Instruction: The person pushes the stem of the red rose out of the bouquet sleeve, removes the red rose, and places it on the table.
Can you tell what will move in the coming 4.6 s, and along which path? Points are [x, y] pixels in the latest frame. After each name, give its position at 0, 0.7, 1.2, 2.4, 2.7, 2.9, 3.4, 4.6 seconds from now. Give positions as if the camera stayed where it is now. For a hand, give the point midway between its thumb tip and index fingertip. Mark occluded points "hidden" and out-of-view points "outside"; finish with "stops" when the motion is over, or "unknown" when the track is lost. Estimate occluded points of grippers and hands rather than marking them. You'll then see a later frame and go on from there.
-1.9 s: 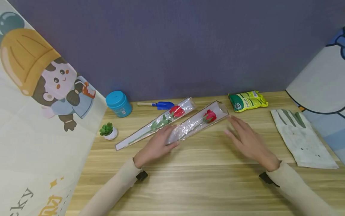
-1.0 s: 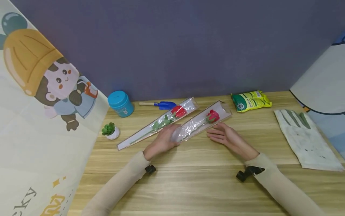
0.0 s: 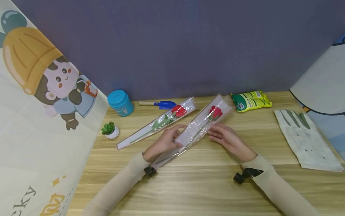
red rose with bare stem: [204, 125] [208, 127] [214, 124] [219, 115] [220, 114] [219, 113] [220, 111] [213, 105]
clear pale pink bouquet sleeve: [194, 132] [199, 134] [204, 133] [210, 123] [211, 123] [211, 122] [212, 121] [208, 119]
left hand: [186, 137] [193, 139] [195, 144] [196, 149] [196, 149] [197, 149] [198, 149] [202, 149]
right hand: [213, 126] [215, 122] [219, 119] [223, 108] [223, 108] [222, 110] [219, 113] [212, 123]

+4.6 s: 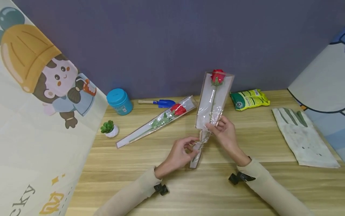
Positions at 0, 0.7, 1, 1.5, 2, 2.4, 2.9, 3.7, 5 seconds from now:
red rose with bare stem: [212, 103] [218, 98] [226, 93] [226, 93] [222, 96] [224, 103] [223, 103] [221, 105] [218, 105]
clear pale pink bouquet sleeve: [208, 117] [211, 114] [216, 111] [216, 111] [213, 117] [214, 122] [213, 123] [211, 126] [209, 128]
left hand: [201, 147] [201, 150] [201, 154] [203, 142] [206, 147] stops
right hand: [211, 121] [215, 115] [222, 109] [222, 109] [220, 111] [224, 109] [223, 109] [222, 111] [214, 126]

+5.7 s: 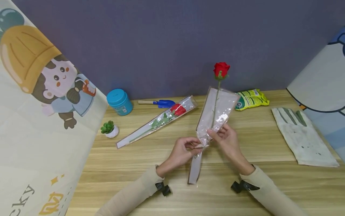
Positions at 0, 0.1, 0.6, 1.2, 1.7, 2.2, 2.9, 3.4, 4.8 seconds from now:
red rose with bare stem: [216, 101] [217, 101] [233, 96] [234, 94] [228, 98] [225, 109] [231, 118] [229, 127] [269, 91]
clear pale pink bouquet sleeve: [208, 127] [209, 127] [216, 125] [217, 123] [212, 128] [209, 133] [209, 139] [208, 143] [197, 143]
left hand: [205, 148] [205, 149] [206, 154] [207, 141] [208, 141] [203, 146] [200, 152] [200, 155] [190, 149]
right hand: [212, 129] [213, 128] [225, 120] [228, 118] [223, 121] [224, 122] [252, 103] [245, 106] [284, 80]

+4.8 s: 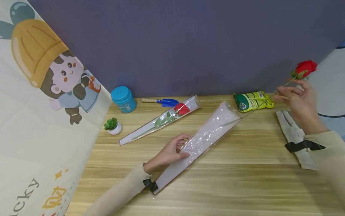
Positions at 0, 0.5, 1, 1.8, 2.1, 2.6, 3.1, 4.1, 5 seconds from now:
red rose with bare stem: [275, 93] [291, 100] [273, 123] [251, 148] [250, 149] [250, 149] [247, 148] stops
clear pale pink bouquet sleeve: [199, 143] [192, 143] [194, 141] [196, 141] [195, 142] [194, 142] [191, 143] stops
left hand: [192, 149] [186, 150] [190, 145] [190, 144] [188, 144] [186, 144] [185, 144] [162, 127] [160, 120]
right hand: [290, 82] [312, 85] [280, 104] [247, 131] [245, 133] [245, 133] [245, 133] [215, 125] [179, 119]

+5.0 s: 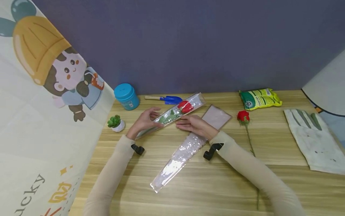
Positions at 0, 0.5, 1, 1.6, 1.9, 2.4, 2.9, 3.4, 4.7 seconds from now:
red rose with green leaves: [170, 117] [171, 118] [178, 121] [191, 122] [196, 122] [210, 115] [219, 107] [220, 107] [221, 113]
clear white-backed bouquet sleeve: [167, 118] [170, 119] [176, 122] [189, 125] [195, 124] [210, 115] [218, 107] [220, 108] [219, 116]
left hand: [163, 118] [166, 122] [173, 125] [189, 129] [196, 131] [200, 142] [203, 146] [206, 146] [208, 150]
right hand: [182, 118] [183, 118] [186, 118] [194, 119] [199, 120] [214, 110] [222, 102] [224, 103] [222, 111]

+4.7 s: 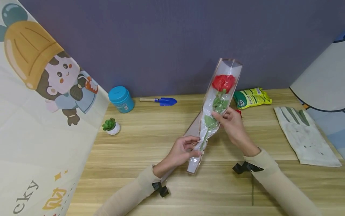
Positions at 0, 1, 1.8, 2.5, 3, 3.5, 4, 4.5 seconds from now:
clear white-backed bouquet sleeve: [212, 115] [212, 115] [215, 114] [214, 119] [214, 121] [213, 123] [212, 124] [209, 123]
left hand: [203, 149] [203, 146] [206, 141] [208, 141] [209, 145] [209, 146] [208, 146] [207, 144]

